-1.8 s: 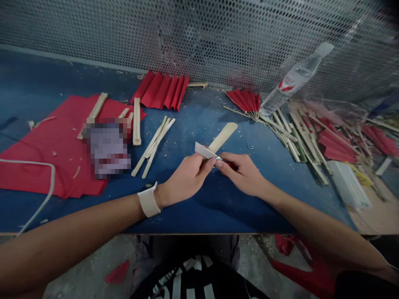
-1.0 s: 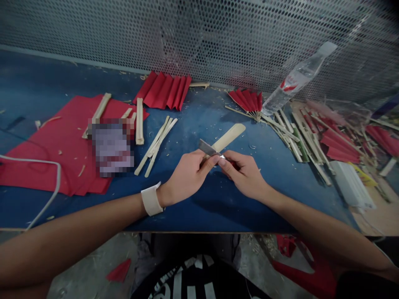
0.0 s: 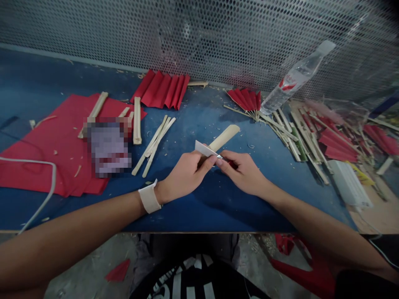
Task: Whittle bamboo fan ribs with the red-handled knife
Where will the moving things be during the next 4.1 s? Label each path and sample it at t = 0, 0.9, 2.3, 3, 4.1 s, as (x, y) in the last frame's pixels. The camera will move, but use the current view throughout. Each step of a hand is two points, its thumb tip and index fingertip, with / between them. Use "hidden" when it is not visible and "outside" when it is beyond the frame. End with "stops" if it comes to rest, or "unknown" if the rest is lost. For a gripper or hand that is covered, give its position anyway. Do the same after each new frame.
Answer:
left hand: (216, 156)/(207, 169) (218, 157)/(218, 163) (211, 151)/(213, 161) (215, 155)/(206, 168) (215, 152)/(205, 161)
right hand: (213, 161)/(224, 171) (218, 159)/(225, 172) (218, 156)/(217, 162) (216, 158)/(221, 170) (217, 155)/(224, 168)

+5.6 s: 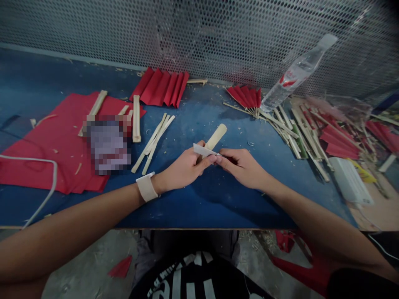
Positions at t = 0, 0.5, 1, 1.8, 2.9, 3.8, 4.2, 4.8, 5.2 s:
flat bamboo strip: (208, 147) (209, 148) (209, 148) (214, 141) (213, 141) stops
red-handled utility knife: (219, 155) (220, 155) (218, 160) (217, 156) (215, 155) (217, 157) (232, 138) (228, 143) (232, 137)
left hand: (217, 155)/(207, 165) (221, 159)/(206, 166) (218, 164)/(207, 162) (212, 156)/(217, 158) (206, 154)/(209, 157) (208, 156)/(208, 164) (213, 154)/(210, 162) (212, 156)/(209, 163) (213, 153)/(207, 163)
right hand: (214, 156)/(225, 169) (214, 158)/(226, 167) (213, 161)/(228, 170) (214, 157)/(223, 168) (211, 153)/(222, 169) (212, 156)/(224, 170) (228, 138)/(236, 155) (224, 141)/(233, 158) (230, 134)/(236, 152)

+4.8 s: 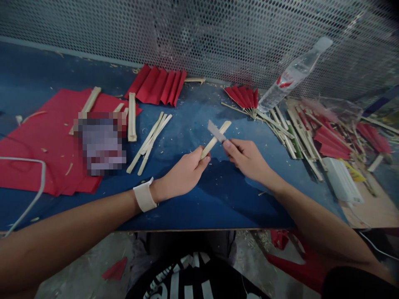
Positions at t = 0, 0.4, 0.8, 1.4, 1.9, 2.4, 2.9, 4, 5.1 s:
flat bamboo strip: (210, 145) (210, 145) (212, 146) (209, 139) (206, 140) (196, 132) (197, 121) (184, 119) (199, 135)
red-handled utility knife: (226, 143) (230, 137) (231, 134) (232, 130) (222, 135) (265, 108) (290, 119) (283, 162) hidden
left hand: (210, 156)/(207, 163) (211, 154)/(205, 164) (210, 154)/(202, 163) (209, 146)/(210, 154) (205, 148)/(205, 158) (200, 137)/(204, 132) (199, 133)/(205, 126) (187, 127)/(196, 122) (201, 139)/(205, 137)
right hand: (222, 141)/(230, 158) (228, 134)/(234, 152) unknown

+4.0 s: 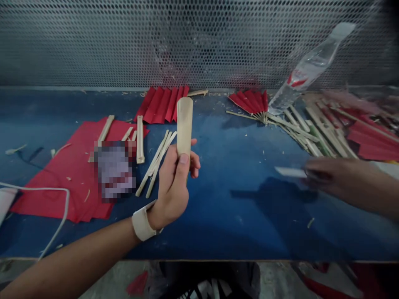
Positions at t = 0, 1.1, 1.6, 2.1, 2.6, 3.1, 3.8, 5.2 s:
flat bamboo strip: (184, 143) (202, 155) (202, 154) (205, 157) (204, 157) (210, 160) stops
red-handled utility knife: (309, 174) hidden (333, 235) (324, 226) (229, 158) (252, 136) (258, 194) (304, 264)
left hand: (187, 151)/(197, 144) (205, 159)/(209, 156) (206, 160)/(210, 157) (207, 164)/(213, 163) (208, 162)/(210, 163) (214, 167)/(213, 170) (211, 164)/(212, 166) (213, 167)/(213, 169)

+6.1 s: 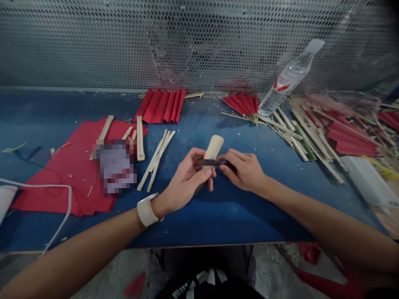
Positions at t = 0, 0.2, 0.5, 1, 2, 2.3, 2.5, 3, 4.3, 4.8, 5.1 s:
flat bamboo strip: (208, 160) (211, 163) (205, 165) (202, 172) (202, 157) (199, 152) stops
red-handled utility knife: (221, 162) (222, 164) (223, 158) (222, 154) (228, 153) (228, 156) (227, 159) stops
left hand: (214, 167)/(210, 163) (217, 169)/(212, 163) (217, 173)/(210, 160) (211, 172)/(217, 172) (207, 158)/(209, 160) (204, 156)/(204, 162) (204, 157)/(206, 159) (205, 158)/(207, 154) (205, 158)/(203, 162) stops
right hand: (219, 165)/(216, 162) (219, 167)/(216, 163) (222, 162)/(216, 158) (222, 158)/(219, 154) (226, 153)/(230, 159) (219, 156)/(233, 161) (219, 160)/(234, 164) (219, 162)/(234, 165) (218, 162)/(230, 166) (217, 164)/(233, 169) (218, 163)/(235, 169)

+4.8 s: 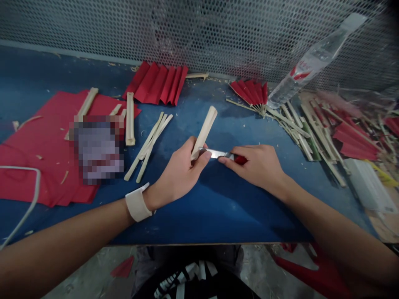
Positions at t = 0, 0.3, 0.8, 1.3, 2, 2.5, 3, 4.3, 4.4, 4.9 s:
flat bamboo strip: (200, 141) (201, 142) (203, 141) (204, 139) (213, 140) (213, 140) (215, 141) (210, 143) (209, 142) (215, 144)
red-handled utility knife: (229, 156) (228, 155) (228, 155) (231, 150) (224, 154) (225, 155) (224, 157) (266, 110) (254, 123) (228, 148)
left hand: (210, 151)/(205, 156) (207, 152)/(204, 153) (211, 153)/(205, 151) (206, 144)/(208, 150) (213, 153)/(208, 171) (213, 153)/(212, 164) (211, 154)/(210, 167) (211, 153)/(208, 166) (210, 150)/(208, 164) (213, 152)/(209, 167)
right hand: (218, 156)/(235, 163) (219, 155)/(237, 163) (219, 157)/(231, 161) (221, 151)/(241, 160) (218, 158)/(224, 161) (218, 158)/(232, 166) (217, 159)/(233, 169) (263, 111)/(270, 134) (250, 122)/(261, 141) (221, 148)/(238, 162)

